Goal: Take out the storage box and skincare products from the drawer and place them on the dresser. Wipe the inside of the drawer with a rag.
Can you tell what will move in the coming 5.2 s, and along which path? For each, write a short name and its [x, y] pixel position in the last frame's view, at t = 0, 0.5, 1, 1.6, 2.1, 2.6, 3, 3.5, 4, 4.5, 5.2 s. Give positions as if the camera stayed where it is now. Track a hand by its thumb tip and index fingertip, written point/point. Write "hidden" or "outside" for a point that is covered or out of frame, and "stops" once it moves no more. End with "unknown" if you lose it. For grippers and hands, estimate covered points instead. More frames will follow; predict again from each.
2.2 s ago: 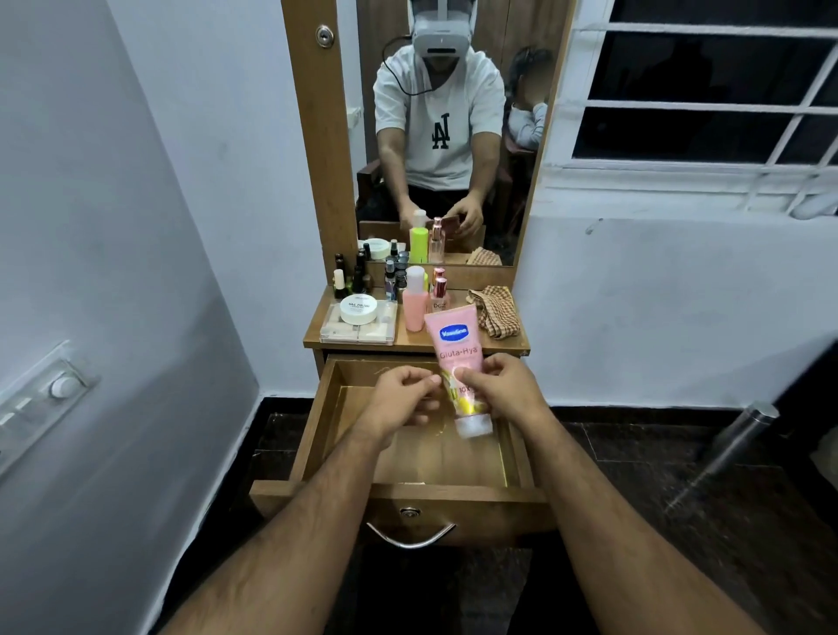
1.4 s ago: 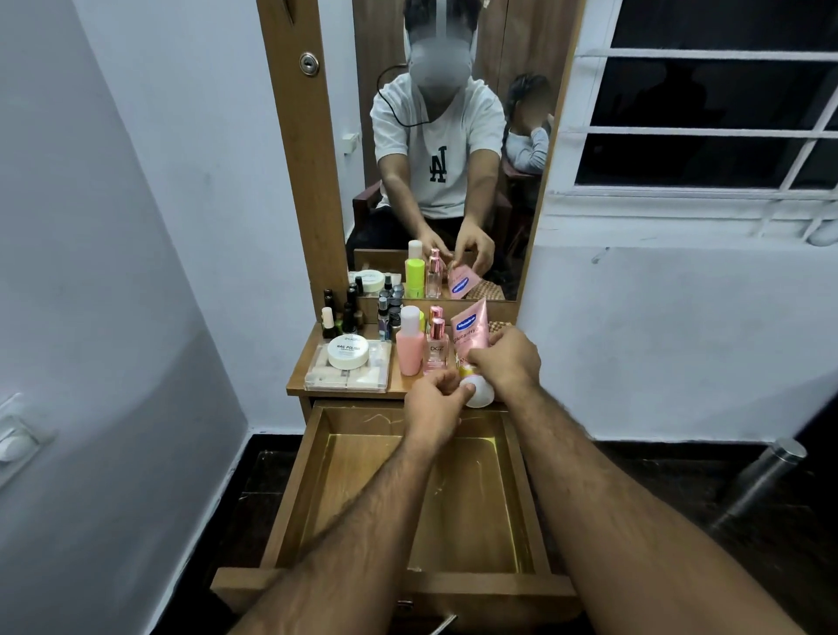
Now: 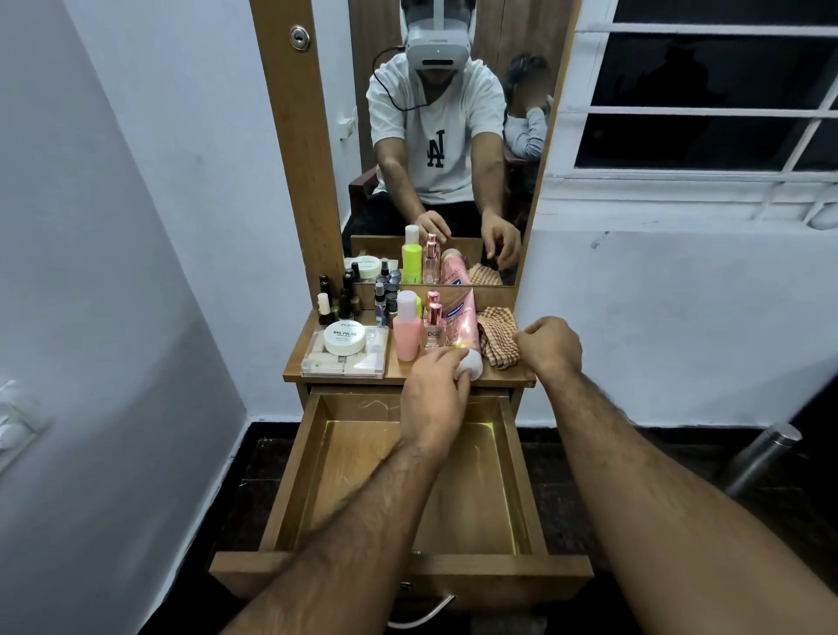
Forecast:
red and yellow checkered rag: [498, 336] [504, 337] [523, 321] [427, 470] [399, 484] [406, 490] [400, 491] [382, 486] [364, 479] [317, 452] [298, 511]
left hand: [464, 366]/[463, 341] [470, 367]/[481, 348] [477, 358]/[480, 341] [413, 411]/[417, 402] [393, 434]/[397, 423] [409, 433]/[404, 426] [398, 436]/[397, 440] [391, 437]/[390, 444] [288, 443]/[287, 448] [281, 452]/[303, 456] [268, 449]/[302, 457]
right hand: [518, 332]/[521, 337] [511, 344]/[523, 350] [536, 321]/[534, 327] [451, 423]/[459, 411] [422, 449]/[428, 455] [414, 471]/[414, 447] [412, 467]/[439, 431] [402, 465]/[407, 457] [385, 474]/[377, 446] [322, 453]/[336, 420] [307, 516]/[307, 493]

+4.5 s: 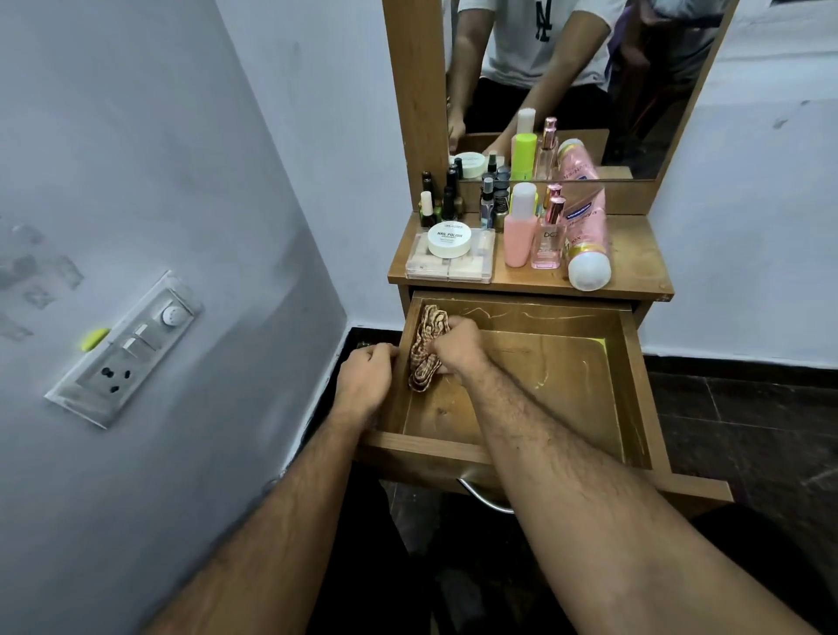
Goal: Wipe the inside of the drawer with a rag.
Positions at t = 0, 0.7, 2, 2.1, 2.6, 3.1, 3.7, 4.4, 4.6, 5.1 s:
red and yellow checkered rag: [426, 348] [415, 395] [466, 426] [478, 425] [501, 423] [550, 429] [594, 440] [591, 439] [594, 432] [585, 356]
left hand: [390, 346]/[409, 353] [378, 342]/[409, 353] [418, 428]/[401, 369] [419, 426]/[402, 372] [430, 415]/[409, 380] [476, 399]/[450, 355] [486, 394]/[462, 359] stops
right hand: [424, 352]/[437, 324] [414, 405]/[413, 386] [464, 417]/[439, 437] [480, 423]/[451, 439] [517, 432]/[502, 434] [561, 439]/[541, 438] [613, 433]/[606, 429] [613, 433]/[599, 416] [606, 415]/[608, 399] [600, 355]/[610, 344]

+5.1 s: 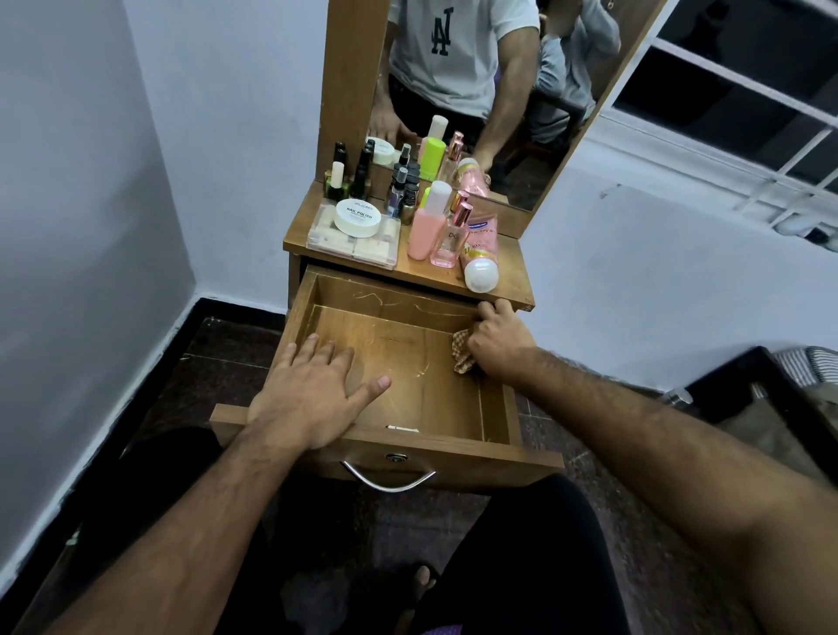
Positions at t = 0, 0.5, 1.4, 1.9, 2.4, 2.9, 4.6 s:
red and yellow checkered rag: [463, 351] [461, 355] [478, 426] [481, 431] [483, 432] [478, 414] [412, 321]
left hand: [388, 375]/[354, 339] [387, 376]/[353, 341] [386, 373]/[351, 341] [386, 374]/[351, 341] [386, 372]/[353, 338] [386, 373]/[352, 339] [359, 352]/[321, 319]
right hand: [476, 350]/[483, 342] [474, 359]/[481, 344] [485, 411]/[469, 399] [485, 419]/[470, 413] [480, 424]/[471, 416] [475, 398]/[473, 386] [437, 321]/[448, 313]

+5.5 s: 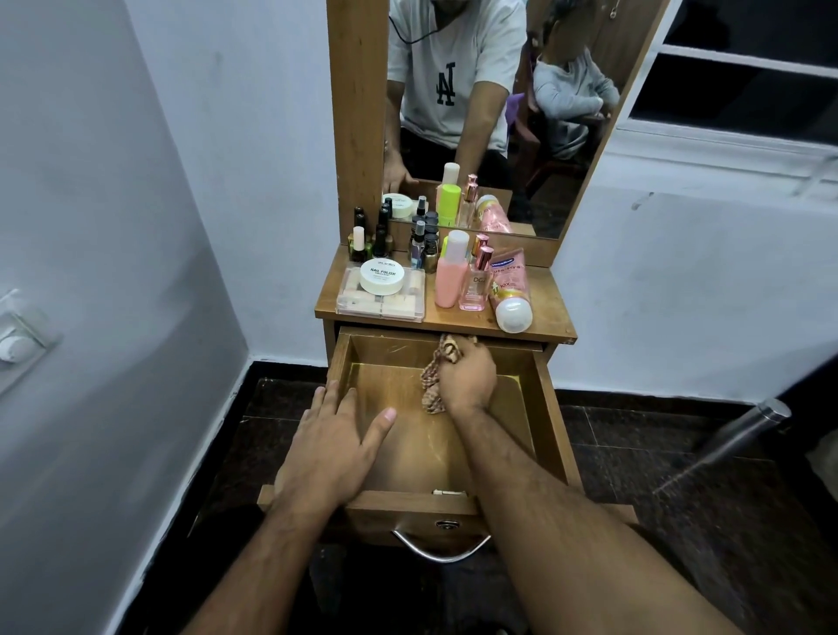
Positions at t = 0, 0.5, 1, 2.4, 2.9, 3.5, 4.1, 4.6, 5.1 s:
red and yellow checkered rag: [439, 373] [441, 375] [367, 363] [451, 381] [385, 371] [420, 400] [357, 381] [395, 467] [386, 433]
left hand: [390, 407]/[352, 379] [378, 397]/[346, 380] [359, 392]/[341, 378] [362, 393]/[340, 382] [361, 395]/[342, 382] [357, 391]/[338, 379] [324, 400]/[336, 384] [325, 392]/[330, 371] [329, 397]/[332, 377]
right hand: [450, 359]/[452, 338] [456, 365]/[459, 339] [376, 361]/[364, 327] [468, 369]/[484, 353] [399, 361]/[384, 356] [419, 378]/[416, 376] [377, 407]/[356, 383] [409, 461]/[385, 464] [396, 434]/[372, 419]

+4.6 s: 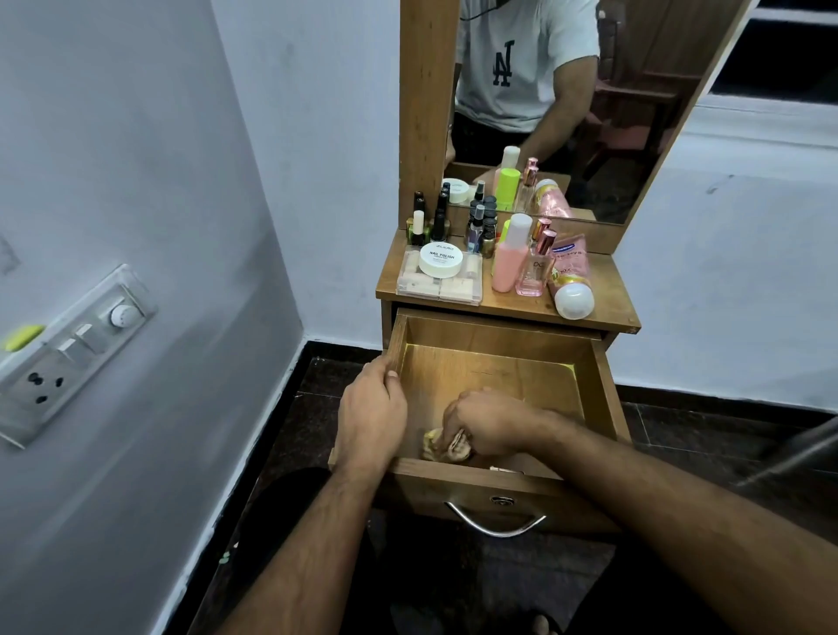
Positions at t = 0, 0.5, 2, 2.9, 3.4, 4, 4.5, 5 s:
red and yellow checkered rag: [448, 444] [439, 412] [456, 440] [439, 447] [492, 456] [539, 448] [529, 365] [560, 441]
left hand: [388, 367]/[392, 348] [391, 372]/[392, 354] [434, 390]/[420, 371] [405, 364]/[398, 358] [414, 371]/[403, 361] [422, 377]/[408, 364] stops
right hand: [462, 439]/[438, 441] [449, 413]/[425, 398] [482, 443]/[453, 446] [429, 439]/[419, 437] [506, 446]/[493, 472] [549, 451]/[527, 431] [544, 371]/[539, 370] [553, 396]/[549, 400]

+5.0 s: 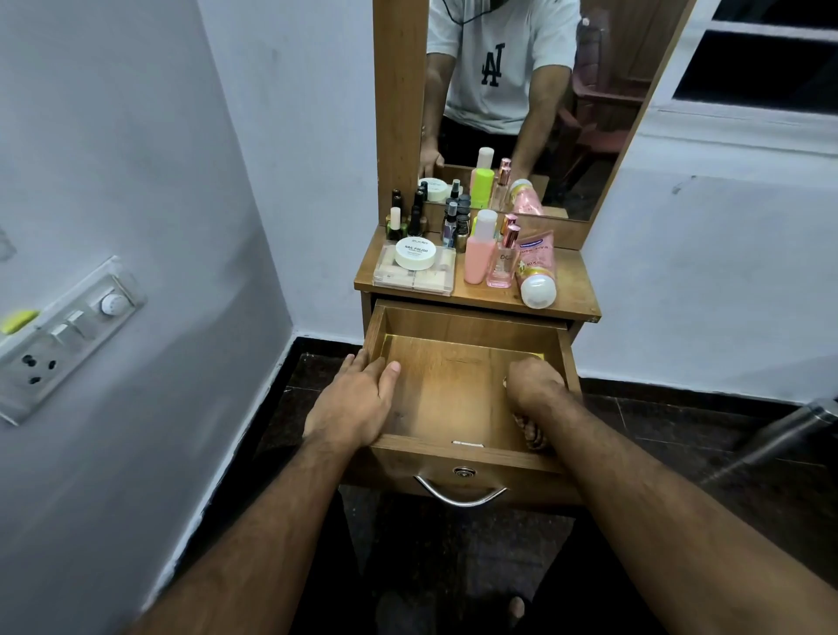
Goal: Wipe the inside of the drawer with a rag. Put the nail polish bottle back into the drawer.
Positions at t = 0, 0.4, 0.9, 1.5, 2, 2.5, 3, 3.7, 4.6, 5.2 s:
red and yellow checkered rag: [526, 423] [522, 438] [485, 429] [503, 392] [500, 347] [505, 343] [557, 332] [616, 259] [588, 253] [594, 259]
left hand: [394, 362]/[386, 353] [394, 363]/[385, 357] [396, 364]/[386, 358] [432, 350]/[426, 339] [503, 328]/[504, 341] [470, 328]/[489, 330] [548, 316]/[543, 321] [617, 284]/[599, 261] [624, 247]/[612, 258] [477, 265]/[469, 253]
right hand: [520, 381]/[517, 385] [523, 406]/[519, 409] [503, 427]/[484, 425] [514, 398]/[499, 383] [504, 356]/[496, 334] [512, 348]/[526, 336] [562, 349]/[568, 349] [613, 289]/[622, 285] [599, 276]/[598, 295] [509, 260]/[507, 260]

